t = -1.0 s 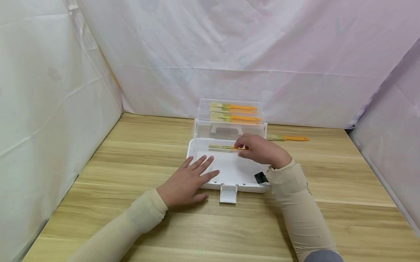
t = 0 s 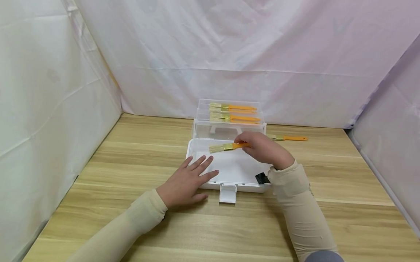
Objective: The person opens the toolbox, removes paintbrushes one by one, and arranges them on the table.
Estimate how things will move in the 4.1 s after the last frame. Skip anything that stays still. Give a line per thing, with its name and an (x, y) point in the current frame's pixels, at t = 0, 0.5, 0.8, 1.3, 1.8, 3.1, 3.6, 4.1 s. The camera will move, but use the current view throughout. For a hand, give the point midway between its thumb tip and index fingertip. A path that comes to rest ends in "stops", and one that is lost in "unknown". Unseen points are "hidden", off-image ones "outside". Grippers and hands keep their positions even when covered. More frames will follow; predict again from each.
orange-handled paintbrush: (234, 146) (237, 142) (239, 139) (245, 138) (251, 136) (281, 135) (291, 135) (292, 143)
right hand: (239, 147) (243, 143) (244, 140) (250, 138) (257, 137) (290, 136) (299, 135) (300, 144)

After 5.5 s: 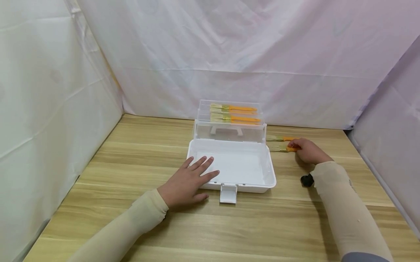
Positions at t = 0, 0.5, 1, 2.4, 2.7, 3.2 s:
right hand: (295, 149) (297, 143) (293, 125) (259, 117) (252, 118) (244, 121)

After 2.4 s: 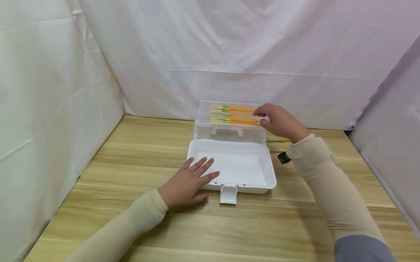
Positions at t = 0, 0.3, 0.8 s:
right hand: (259, 118) (252, 118) (244, 121)

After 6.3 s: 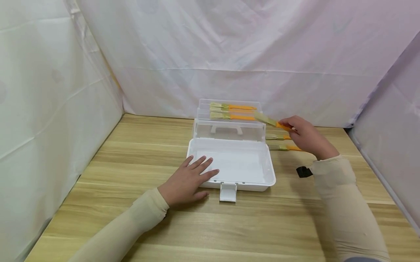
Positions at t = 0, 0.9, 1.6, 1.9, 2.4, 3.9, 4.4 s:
orange-handled paintbrush: hidden (294, 147) (293, 156) stops

